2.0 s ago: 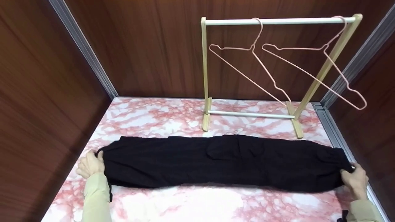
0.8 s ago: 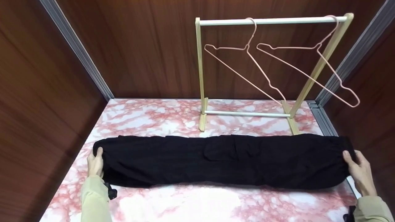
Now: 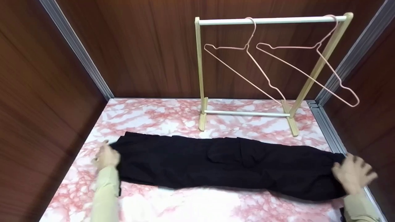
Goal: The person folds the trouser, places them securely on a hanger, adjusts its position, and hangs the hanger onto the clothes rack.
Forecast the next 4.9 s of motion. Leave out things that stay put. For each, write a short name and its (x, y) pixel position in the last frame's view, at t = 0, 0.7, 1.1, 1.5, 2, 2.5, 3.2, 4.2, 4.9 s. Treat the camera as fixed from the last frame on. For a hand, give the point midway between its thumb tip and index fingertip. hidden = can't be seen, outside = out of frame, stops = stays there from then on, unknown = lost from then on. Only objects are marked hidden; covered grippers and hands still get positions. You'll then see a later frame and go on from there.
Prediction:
black trousers: (223, 163) (225, 163) (226, 160) (226, 161) (226, 162) (222, 151) (222, 150) (222, 146) (222, 146)
left hand: (118, 143) (190, 141) (188, 134) (195, 137) (212, 160) (203, 147) (199, 162) (215, 154) (249, 165)
right hand: (340, 156) (279, 146) (283, 143) (279, 144) (262, 163) (254, 151) (247, 166) (248, 145) (249, 141)

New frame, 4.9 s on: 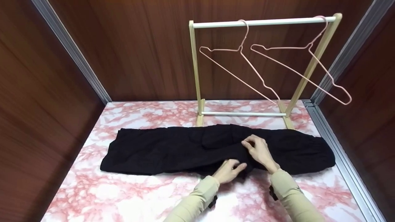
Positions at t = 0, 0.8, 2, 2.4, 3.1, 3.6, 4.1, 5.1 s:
black trousers: (219, 147) (218, 149) (218, 155) (217, 155) (217, 155) (218, 158) (220, 164) (219, 164)
left hand: (246, 165) (243, 165) (182, 160) (170, 154) (162, 147) (161, 157) (133, 146) (117, 144)
right hand: (245, 141) (277, 155) (294, 166) (294, 169) (289, 159) (296, 167) (298, 155) (299, 159)

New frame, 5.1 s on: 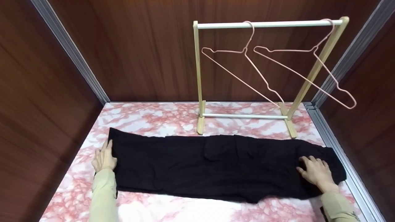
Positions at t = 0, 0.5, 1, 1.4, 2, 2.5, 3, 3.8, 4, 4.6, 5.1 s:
left hand: (116, 147) (155, 145) (172, 159) unknown
right hand: (301, 162) (322, 154) unknown

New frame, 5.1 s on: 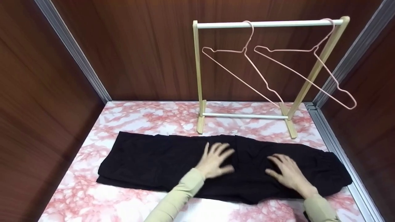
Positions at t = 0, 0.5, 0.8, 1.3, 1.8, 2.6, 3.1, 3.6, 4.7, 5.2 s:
right hand: (269, 161) (265, 175) (265, 171) (264, 163) (264, 164) unknown

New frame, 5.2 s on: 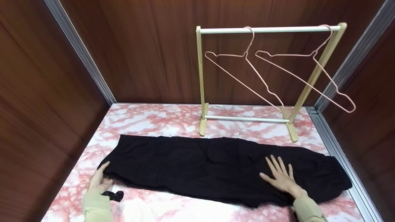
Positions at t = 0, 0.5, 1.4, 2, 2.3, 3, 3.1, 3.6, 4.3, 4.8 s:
black trousers: (225, 170) (226, 170) (231, 171) (233, 171) (237, 170) (250, 172) stops
left hand: (114, 160) (120, 156) (147, 156) (144, 140) (160, 141) (200, 147) (205, 150) (218, 166) (223, 173) (223, 178)

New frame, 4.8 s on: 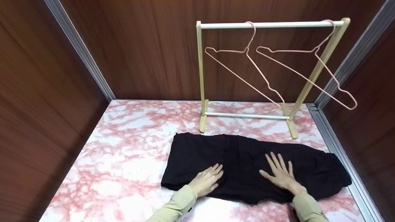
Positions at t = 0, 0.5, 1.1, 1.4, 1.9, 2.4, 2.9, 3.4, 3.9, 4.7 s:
left hand: (223, 175) (226, 179) (219, 163) (218, 140) (215, 136) (216, 135) (209, 138) (210, 136) (207, 136) (198, 134)
right hand: (266, 160) (265, 160) (249, 157) (233, 156) (224, 156) (233, 156) (230, 153) (228, 146) (232, 142) (235, 143)

